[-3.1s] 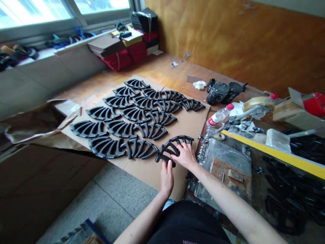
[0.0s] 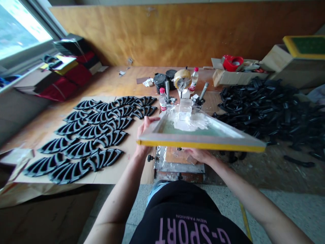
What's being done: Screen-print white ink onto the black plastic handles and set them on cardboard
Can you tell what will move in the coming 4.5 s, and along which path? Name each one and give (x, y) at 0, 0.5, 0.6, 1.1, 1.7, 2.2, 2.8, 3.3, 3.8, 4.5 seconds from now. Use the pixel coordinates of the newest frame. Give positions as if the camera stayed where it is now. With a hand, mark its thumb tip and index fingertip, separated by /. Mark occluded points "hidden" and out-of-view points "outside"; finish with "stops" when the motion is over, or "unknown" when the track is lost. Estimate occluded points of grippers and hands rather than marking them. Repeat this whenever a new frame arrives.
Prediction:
screen-printing frame with yellow edge: (193, 129) (183, 144) (183, 144) (183, 144) (183, 144) (183, 144) (183, 144) (188, 141) (183, 144) (185, 145)
small ink-covered squeegee: (185, 108) (182, 134) (184, 146) (184, 138) (185, 96) (185, 96) (185, 96) (185, 96) (183, 138) (185, 120)
black plastic handle: hidden hidden hidden hidden (185, 145) (166, 146) (143, 148) stops
left hand: (147, 118)/(159, 123) (163, 147)/(161, 141) (162, 147)/(161, 142) (163, 146)/(160, 141) (153, 116)/(159, 117) unknown
right hand: (186, 149)/(185, 145) (182, 138)/(180, 137) (187, 146)/(182, 148) (181, 144)/(178, 139) (190, 143)/(193, 143) (205, 139)/(206, 138) (220, 142)/(216, 136) unknown

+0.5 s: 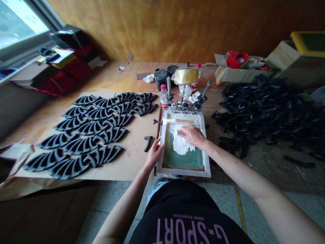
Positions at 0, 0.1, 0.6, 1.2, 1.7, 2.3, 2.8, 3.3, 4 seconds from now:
small ink-covered squeegee: (183, 132) (184, 145) (185, 136) (187, 93) (187, 93) (187, 93) (187, 93) (184, 137) (186, 117)
black plastic handle: hidden hidden hidden (185, 143) (166, 144) (143, 145) stops
left hand: (163, 145)/(161, 139) (163, 145)/(161, 139) (163, 144)/(160, 138) (154, 114)/(160, 114) unknown
right hand: (183, 136)/(181, 135) (188, 144)/(183, 146) (182, 142)/(179, 137) (191, 142)/(193, 141) (206, 138)/(207, 136) (221, 141)/(217, 135) unknown

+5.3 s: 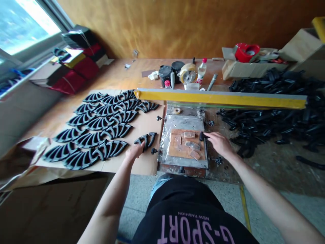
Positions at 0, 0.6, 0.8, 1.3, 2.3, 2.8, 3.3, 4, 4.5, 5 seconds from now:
screen-printing frame with yellow edge: (208, 102) (192, 137) (188, 139) (204, 101) (204, 101) (204, 101) (204, 101) (189, 141) (209, 100) (209, 100)
small ink-covered squeegee: (192, 87) (192, 87) (192, 87) (193, 144) (192, 88) (192, 88) (192, 88) (192, 88) (190, 144) (189, 123)
black plastic handle: (204, 136) hidden hidden hidden (188, 139) (138, 150) (138, 147) stops
right hand: (210, 139)/(205, 135) (214, 126)/(210, 125) (202, 119)/(204, 109) (193, 146)/(192, 148) (193, 141)/(197, 140) (223, 132)/(225, 141) (219, 140)/(216, 132) (210, 120)/(210, 115) (194, 144)/(190, 146) (186, 129)/(182, 121)

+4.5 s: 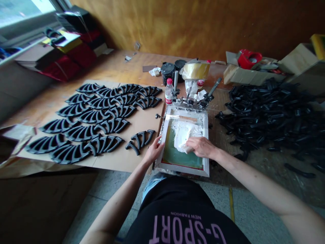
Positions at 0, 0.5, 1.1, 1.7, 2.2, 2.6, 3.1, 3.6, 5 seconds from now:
small ink-covered squeegee: (189, 146) (189, 125) (196, 91) stops
black plastic handle: (150, 136) (150, 136) (150, 136) (150, 136) (150, 136) (150, 136) (147, 128) (147, 127) (154, 114)
black plastic handle: (143, 138) (143, 138) (143, 138) (143, 138) (143, 138) (143, 138) (142, 131) (141, 129) (148, 114)
black plastic handle: (138, 141) (138, 141) (138, 141) (138, 141) (138, 141) (138, 141) (136, 135) (135, 132) (143, 115)
black plastic handle: (133, 146) (133, 146) (133, 146) (133, 146) (133, 146) (127, 141) (124, 138) (125, 137) (138, 116)
black plastic handle: hidden hidden (186, 140) (128, 154) (129, 147) (128, 146) (128, 144) (130, 144) (133, 118)
black plastic handle: hidden hidden hidden (233, 160) (188, 140) (188, 141) (188, 141) (188, 141) (184, 138)
left hand: (164, 143)/(161, 137) (164, 142)/(161, 135) (166, 119)/(172, 121) (131, 149)/(137, 155) (133, 146)/(132, 153) (139, 148)/(138, 143) (140, 144)/(140, 140) (137, 151)/(135, 146) (138, 121)/(137, 119)
right hand: (192, 146)/(189, 148) (185, 130)/(183, 121) (191, 142)/(192, 143) (240, 160)/(232, 157) (191, 142)/(185, 140) (160, 141)/(157, 142) (144, 137)/(146, 135) (135, 146)/(139, 139) (172, 140)/(172, 128)

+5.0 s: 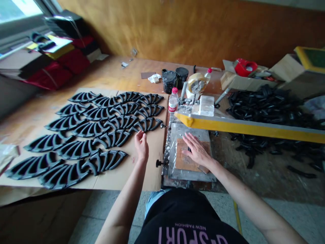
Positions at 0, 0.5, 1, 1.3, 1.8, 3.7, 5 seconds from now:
screen-printing frame with yellow edge: (239, 125) (207, 149) (198, 153) (198, 153) (208, 157) (240, 124) (240, 124)
small ink-covered squeegee: (206, 106) (206, 106) (198, 146) (200, 152) (202, 116) stops
black plastic handle: (192, 148) hidden hidden hidden hidden hidden (162, 160)
black plastic handle: hidden hidden hidden hidden hidden (250, 138) (197, 152)
left hand: (144, 134)/(142, 131) (175, 136)/(178, 137) (175, 153)/(171, 147) (175, 153)/(171, 148) (173, 143)/(174, 142) unknown
right hand: (182, 152)/(181, 139) (228, 146)/(221, 146) (200, 148)/(196, 147) (203, 156)/(198, 156) (212, 122)/(213, 112) (246, 138)/(255, 137) (194, 155)/(190, 151)

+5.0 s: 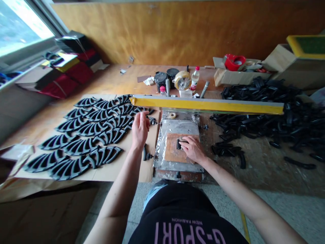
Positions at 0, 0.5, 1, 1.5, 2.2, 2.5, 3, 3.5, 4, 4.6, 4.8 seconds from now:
screen-printing frame with yellow edge: (198, 106) (185, 144) (183, 143) (183, 143) (183, 143) (183, 143) (183, 143) (183, 143) (194, 121) (182, 142) (182, 142)
small ink-covered squeegee: (186, 95) (186, 95) (185, 149) (183, 134) (186, 102) (186, 102) (186, 102) (186, 102) (186, 102) (183, 127) (184, 149)
black plastic handle: (183, 144) hidden hidden hidden (183, 142) (165, 151) (140, 150) stops
black plastic handle: hidden hidden hidden hidden hidden hidden (223, 145) (220, 143) (182, 144) hidden hidden
left hand: (143, 115)/(150, 118) (157, 139)/(159, 136) (162, 145)/(160, 141) (162, 144)/(159, 139) (160, 131)/(165, 135) (164, 151)/(166, 155) (142, 152)/(140, 154) (145, 138)/(145, 138) (146, 109)/(157, 118) (162, 147)/(160, 141) (162, 147)/(160, 142)
right hand: (181, 147)/(177, 143) (207, 130)/(206, 126) (189, 147)/(184, 150) (182, 140)/(178, 135) (186, 146)/(188, 145) (197, 146)/(194, 147) (224, 144)/(220, 144) (221, 143)/(215, 140) (185, 145)/(182, 144) (181, 132)/(181, 130) (187, 147)/(186, 150)

